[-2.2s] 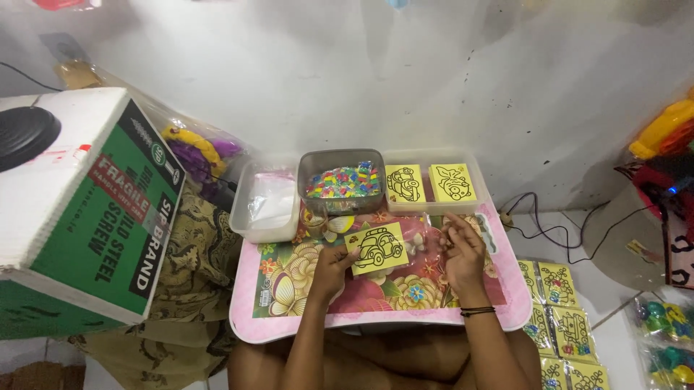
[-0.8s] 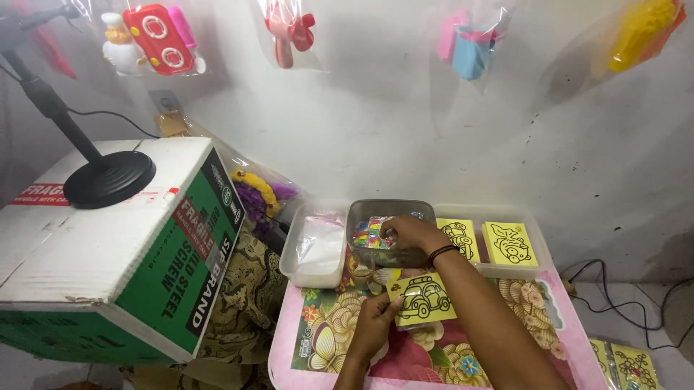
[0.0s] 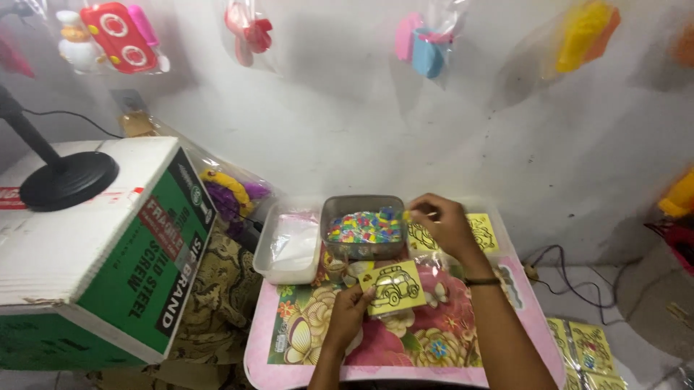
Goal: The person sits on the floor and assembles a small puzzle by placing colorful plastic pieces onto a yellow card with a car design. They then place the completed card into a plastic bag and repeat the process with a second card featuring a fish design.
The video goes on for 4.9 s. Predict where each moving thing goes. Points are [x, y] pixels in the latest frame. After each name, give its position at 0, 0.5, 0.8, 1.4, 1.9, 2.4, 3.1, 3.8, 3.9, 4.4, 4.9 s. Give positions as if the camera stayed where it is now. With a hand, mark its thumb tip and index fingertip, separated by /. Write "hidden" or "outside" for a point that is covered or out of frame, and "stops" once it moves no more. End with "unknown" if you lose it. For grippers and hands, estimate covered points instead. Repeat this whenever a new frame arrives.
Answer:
yellow car card in clear plastic bag: [393, 287] [393, 290] [398, 296] [403, 303] [400, 301] [403, 302] [402, 304] [402, 305] [402, 305] [396, 300] [396, 301]
strip of small colorful pieces: [399, 217] [449, 283] [423, 286] [397, 290] [396, 286] [397, 289] [394, 290] [393, 290] [392, 290] [386, 285] [387, 285]
left hand: [373, 292]/[380, 299] [373, 293]/[380, 299] [380, 299]/[383, 311] [380, 302]/[384, 311] [384, 298]/[383, 313] [387, 299]/[381, 318] [385, 302]/[386, 315] [384, 302]/[388, 312] [384, 302]/[387, 311] [383, 293]/[386, 308] [381, 291]/[386, 308]
right hand: [413, 216]/[409, 211] [461, 285]/[457, 277] [432, 289]/[434, 282] [413, 288]/[423, 264] [411, 293]/[418, 282] [411, 289]/[415, 292] [409, 291]/[413, 294] [405, 288]/[410, 291] [404, 291]/[409, 293] [416, 291]/[419, 298] [409, 290]/[423, 303]

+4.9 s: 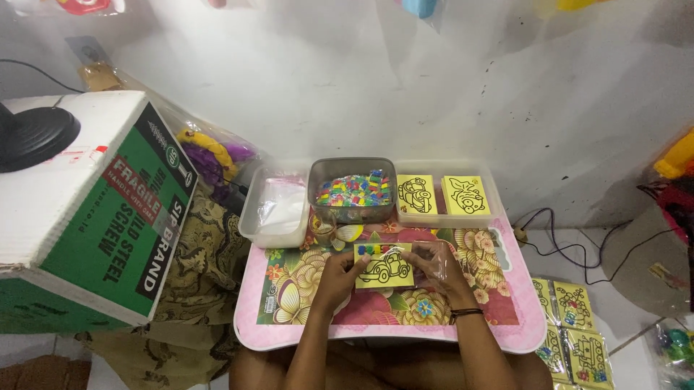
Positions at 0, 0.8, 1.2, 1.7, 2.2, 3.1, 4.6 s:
yellow car card in clear plastic bag: [384, 265] [385, 268] [382, 260] [378, 258] [370, 263] [373, 260] [375, 259]
strip of small colorful pieces: [374, 249] [375, 252] [370, 245] [366, 243] stops
left hand: [369, 255]/[373, 272] [370, 258]/[370, 278] [367, 253]/[368, 270] [365, 254]/[364, 270] [369, 255]/[357, 273] [363, 252]/[361, 269] [362, 252]/[363, 267]
right hand: [397, 254]/[410, 267] [403, 253]/[412, 259] [452, 222]/[441, 233] [367, 224]/[360, 218] [336, 239]/[329, 233] [327, 227]/[324, 226] [337, 220]/[330, 221]

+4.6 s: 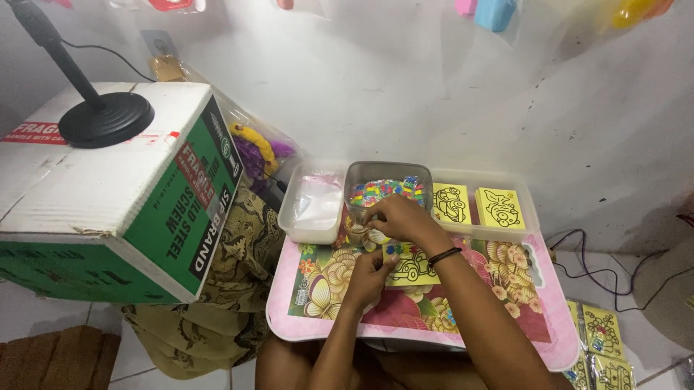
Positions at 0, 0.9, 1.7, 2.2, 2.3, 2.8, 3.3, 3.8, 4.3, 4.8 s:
thin wooden stick: [363, 226] [514, 241] [503, 263] hidden hidden hidden hidden hidden [508, 267] [511, 263]
left hand: [399, 256]/[399, 271] [401, 260]/[401, 273] [400, 259]/[407, 265] [401, 260]/[409, 263] [400, 259]/[408, 262] [402, 260]/[409, 262] [401, 261]/[409, 263] [405, 260]/[413, 267] [408, 258]/[413, 272] [412, 257]/[415, 276]
right hand: [375, 222]/[367, 222] [509, 244]/[509, 242] [494, 270]/[495, 269] [493, 267]/[497, 271] [495, 266]/[499, 270] [495, 269]/[498, 272] [493, 268]/[497, 271] [501, 268]/[503, 268] [501, 270]/[504, 268] [506, 272]/[502, 261]

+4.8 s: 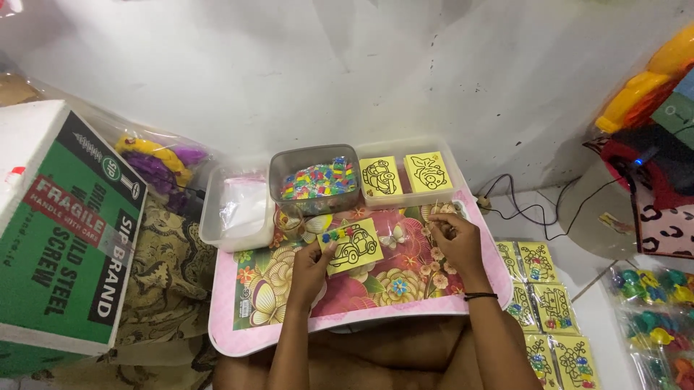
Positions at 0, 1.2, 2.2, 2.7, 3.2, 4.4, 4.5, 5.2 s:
thin wooden stick: [437, 220] [443, 220] [437, 217] [417, 232] [408, 235] [366, 240] hidden hidden
left hand: [337, 238]/[344, 256] [337, 242]/[345, 253] [336, 240]/[345, 254] [333, 239]/[343, 251] [332, 241]/[342, 251] [340, 252]/[337, 264] stops
right hand: [434, 229]/[429, 220] [434, 222]/[437, 218] [436, 218]/[429, 211] [417, 239]/[414, 231] [417, 241]/[414, 236] [369, 249]/[369, 242] stops

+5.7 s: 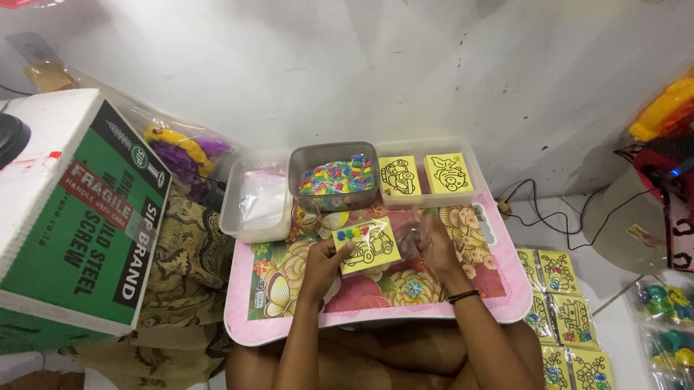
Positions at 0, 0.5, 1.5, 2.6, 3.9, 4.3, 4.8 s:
yellow car card in clear plastic bag: [367, 245] [364, 238] [380, 241] [379, 241] [380, 261] stops
strip of small colorful pieces: [354, 233] [351, 230] [374, 248] [373, 250] [375, 271] stops
left hand: [355, 243]/[357, 253] [354, 239]/[358, 254] [370, 249]/[364, 247] [377, 260]/[359, 233] [357, 244]/[358, 234] [351, 240]/[344, 225] [352, 240]/[354, 236]
right hand: [427, 210]/[400, 215] [398, 242]/[420, 195] [400, 244]/[413, 196] [395, 241]/[404, 197] [393, 249]/[394, 209] [394, 247]/[391, 212] [396, 244]/[393, 230]

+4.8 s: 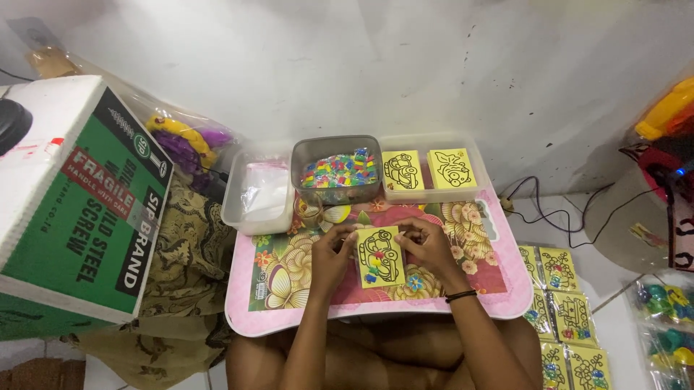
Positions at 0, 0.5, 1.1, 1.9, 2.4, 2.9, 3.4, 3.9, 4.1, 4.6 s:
left hand: [354, 235]/[357, 230] [361, 237]/[365, 236] [365, 239]/[363, 255] [362, 237]/[362, 235] [361, 238]/[363, 241] [362, 239]/[364, 247] [356, 235]/[361, 247] [361, 241]/[363, 251] [359, 242]/[363, 252] [354, 237]/[356, 257]
right hand: [398, 240]/[396, 225] [404, 234]/[402, 225] [401, 233]/[404, 212] [401, 232]/[405, 213] [401, 230]/[399, 218] [405, 227]/[403, 225] [401, 231]/[400, 228] [404, 227]/[404, 224] stops

